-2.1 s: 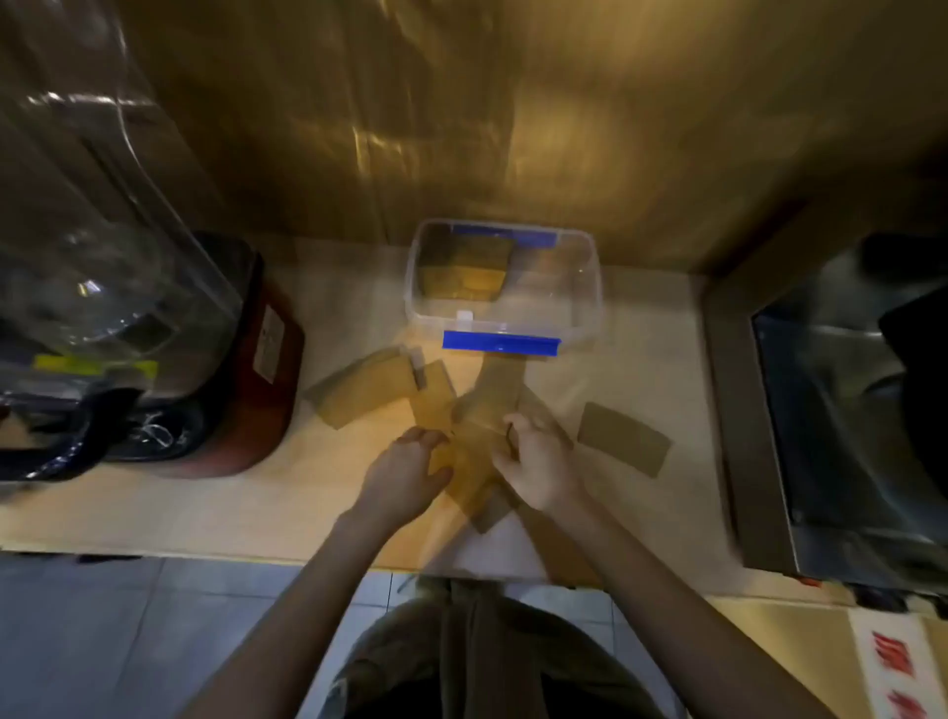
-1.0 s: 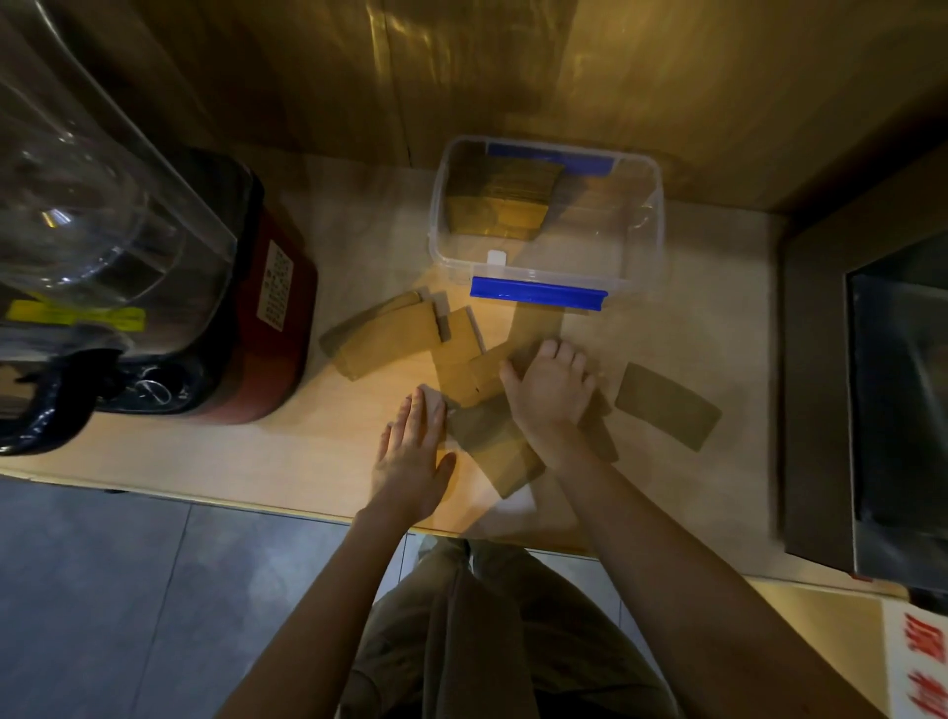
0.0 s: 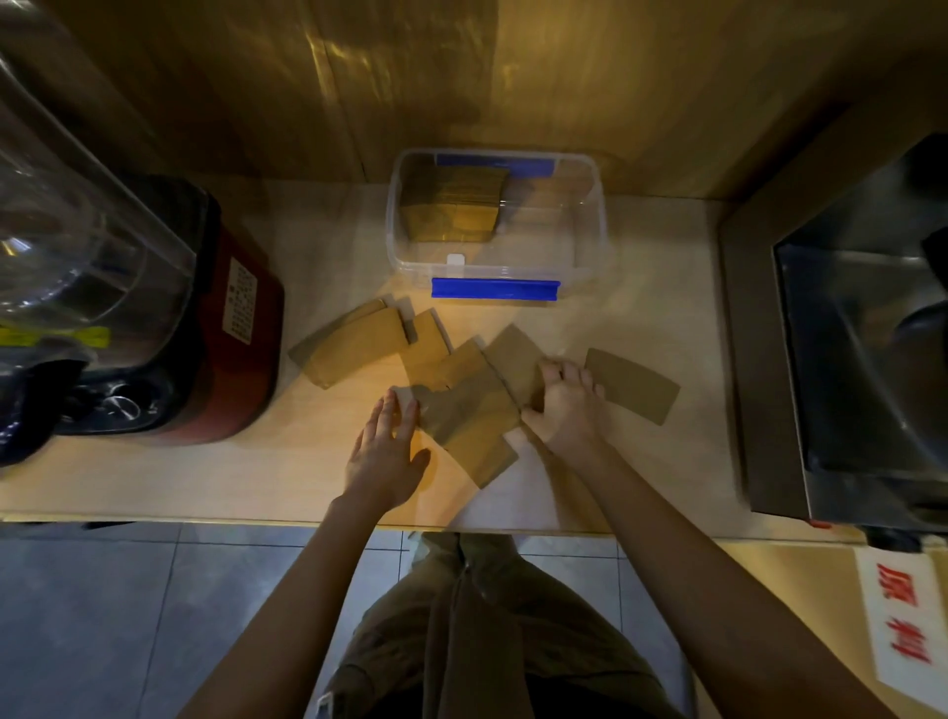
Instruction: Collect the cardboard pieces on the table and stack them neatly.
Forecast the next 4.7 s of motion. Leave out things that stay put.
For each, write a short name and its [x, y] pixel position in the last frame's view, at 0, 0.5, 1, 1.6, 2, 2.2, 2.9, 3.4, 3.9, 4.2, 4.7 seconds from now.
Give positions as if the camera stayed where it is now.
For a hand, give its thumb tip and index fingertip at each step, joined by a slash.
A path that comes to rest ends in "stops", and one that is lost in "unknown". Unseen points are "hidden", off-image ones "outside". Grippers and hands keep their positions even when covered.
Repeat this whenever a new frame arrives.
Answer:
brown cardboard sleeve stack: [520, 365] [513, 354] [452, 424] [422, 452] [419, 472] [418, 466] [427, 456] [416, 481] [397, 469] [398, 463] [419, 454]
brown cardboard sleeve: [468, 388] [468, 388] [468, 388] [478, 385] [471, 387] [466, 377] [434, 456] hidden hidden hidden hidden
brown cardboard sleeve: [477, 442] [477, 442] [477, 442] [477, 442] [477, 442] [477, 442] [477, 442] [462, 428] [450, 379] [497, 363] [520, 375]
brown cardboard sleeve: [540, 395] [540, 395] [540, 395] [540, 395] [540, 395] [540, 395] [540, 395] [540, 395] [540, 395] [540, 395] [523, 380]
left hand: [429, 447]/[410, 390] [468, 377]/[476, 375] [460, 391]/[489, 379] [409, 391]/[432, 396] [386, 410]/[412, 399] [375, 404]/[413, 402] [424, 403]/[452, 404] [405, 422]/[435, 428] [386, 412]/[416, 418] [385, 408]/[416, 413] [409, 400]/[438, 407]
right hand: [525, 406]/[545, 360] [510, 405]/[531, 358] [453, 477]/[465, 422] [488, 410]/[492, 379] [473, 424]/[489, 387] [463, 421]/[486, 377] [431, 499]/[435, 473] [467, 474]/[480, 420] [446, 416]/[474, 380] [494, 403]/[522, 377] [522, 414]/[544, 384]

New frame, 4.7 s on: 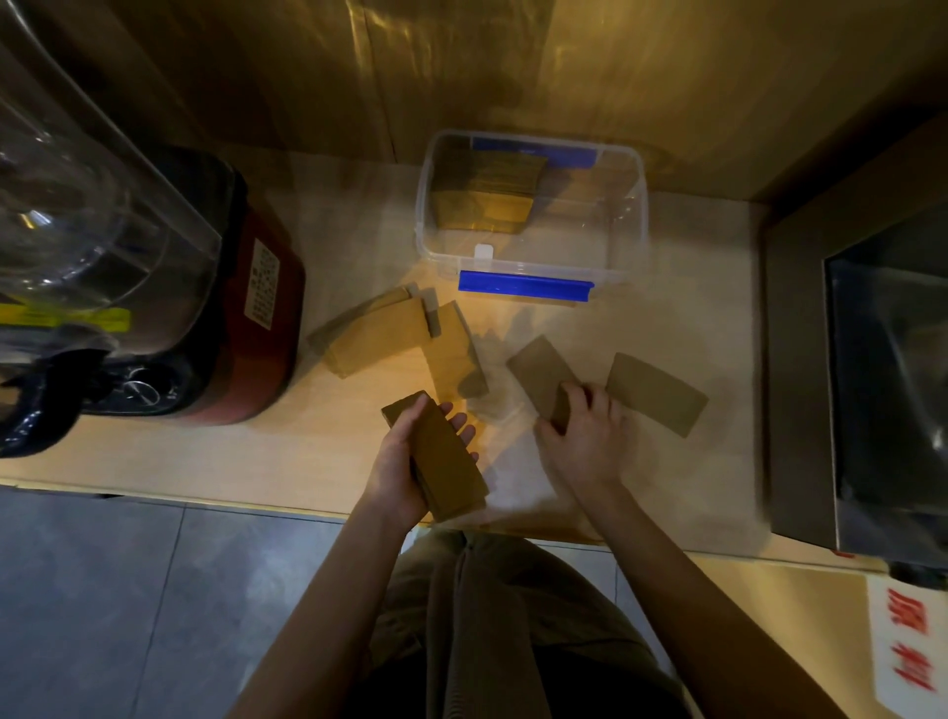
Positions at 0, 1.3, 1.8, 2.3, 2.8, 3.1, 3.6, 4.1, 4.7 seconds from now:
brown cardboard sleeve stack: [440, 458] [507, 447] [505, 452] [492, 450] [459, 439] [436, 435] [402, 438] [406, 440] [444, 432]
brown cardboard sleeve: [547, 379] [566, 460] hidden hidden hidden hidden hidden hidden hidden
brown cardboard sleeve: [656, 393] [656, 393] [647, 394] [563, 394] [461, 409] hidden hidden hidden hidden
brown cardboard sleeve: [452, 350] [452, 350] [452, 350] [452, 350] [452, 350] [452, 350] [447, 350] [463, 360] [458, 393]
left hand: [431, 399]/[460, 408] [508, 394]/[529, 400] [506, 403]/[527, 408] [491, 402]/[516, 406] [452, 392]/[493, 397] [436, 394]/[470, 396] [384, 406]/[411, 400] [393, 406]/[415, 400] [409, 381]/[466, 377]
right hand: [544, 418]/[568, 388] [546, 436]/[535, 422] [648, 418]/[641, 383] [552, 397]/[564, 373] [451, 434]/[473, 403] [435, 427]/[445, 406] [427, 395]/[449, 346] [449, 393]/[476, 353] [461, 444]/[478, 392]

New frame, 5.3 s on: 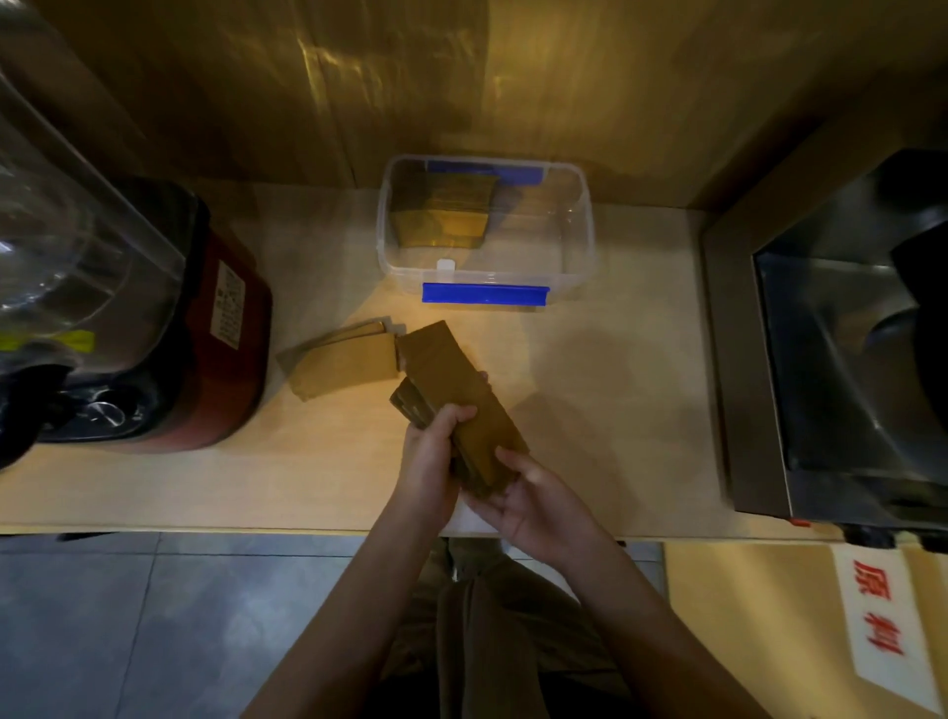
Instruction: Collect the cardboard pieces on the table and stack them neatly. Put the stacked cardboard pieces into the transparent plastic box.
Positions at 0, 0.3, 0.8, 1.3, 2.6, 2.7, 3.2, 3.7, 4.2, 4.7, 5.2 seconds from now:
brown cardboard sleeve stack: [458, 412] [469, 409] [484, 419] [487, 404] [390, 387] [373, 376] [338, 358] [342, 356] [379, 371] [465, 395] [461, 396]
small pile of cardboard sleeves: [342, 360] [342, 360] [342, 360] [342, 360] [342, 360] [342, 360] [342, 360] [345, 355] [377, 357] hidden hidden
left hand: [473, 411]/[479, 378] [479, 430]/[472, 391] [446, 432]/[445, 393] [452, 427]/[446, 379] [351, 407]/[347, 401] [336, 396]/[332, 393] [305, 371]/[291, 378] [318, 368]/[279, 368] [367, 401]/[336, 375] [441, 426]/[422, 372] [434, 417]/[405, 369]
right hand: [489, 447]/[470, 437] [495, 458]/[486, 428] [508, 442]/[506, 410] [507, 425]/[508, 395] [427, 379]/[429, 383] [410, 363]/[421, 373] [371, 345]/[380, 339] [366, 351]/[376, 341] [410, 384]/[413, 356] [482, 424]/[508, 367] [486, 419]/[513, 364]

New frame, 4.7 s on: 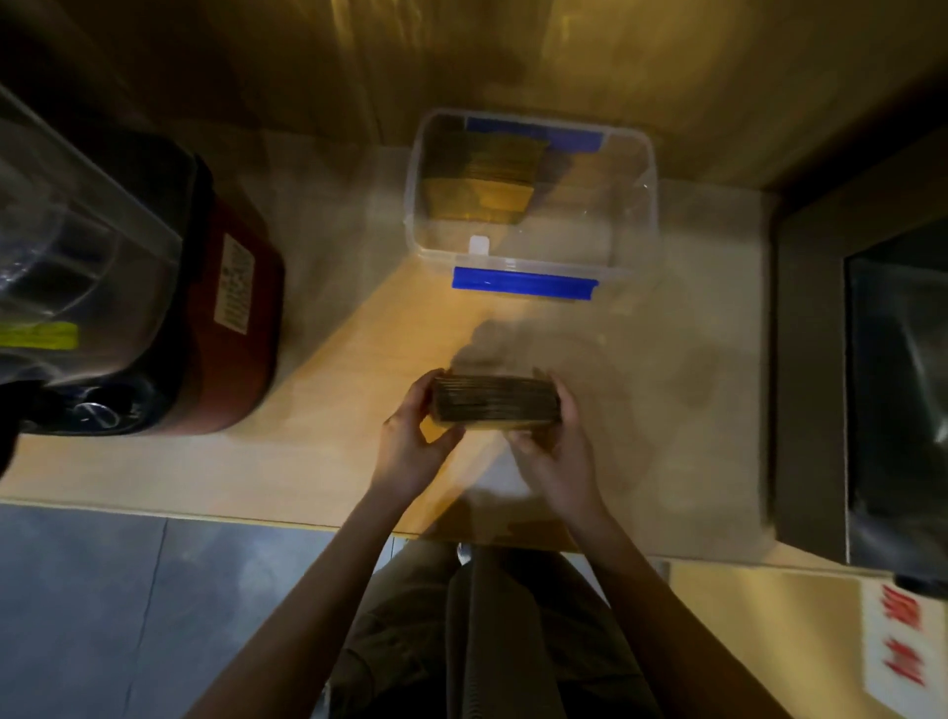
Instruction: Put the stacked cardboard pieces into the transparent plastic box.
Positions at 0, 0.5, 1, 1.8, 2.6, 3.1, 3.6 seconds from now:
brown cardboard sleeve stack: [495, 402] [490, 401] [494, 405] [504, 157] [489, 194] stops
left hand: [465, 430]/[447, 369] [458, 419]/[429, 363] [454, 422]/[448, 378] [443, 196]/[447, 133] [429, 233]/[439, 169] [447, 223]/[437, 158] [464, 201]/[446, 127]
right hand: [510, 432]/[543, 370] [515, 426]/[549, 367] [531, 425]/[530, 381] [542, 201]/[546, 158] [514, 221]/[530, 172] [552, 165]/[510, 174] [593, 116]/[577, 115]

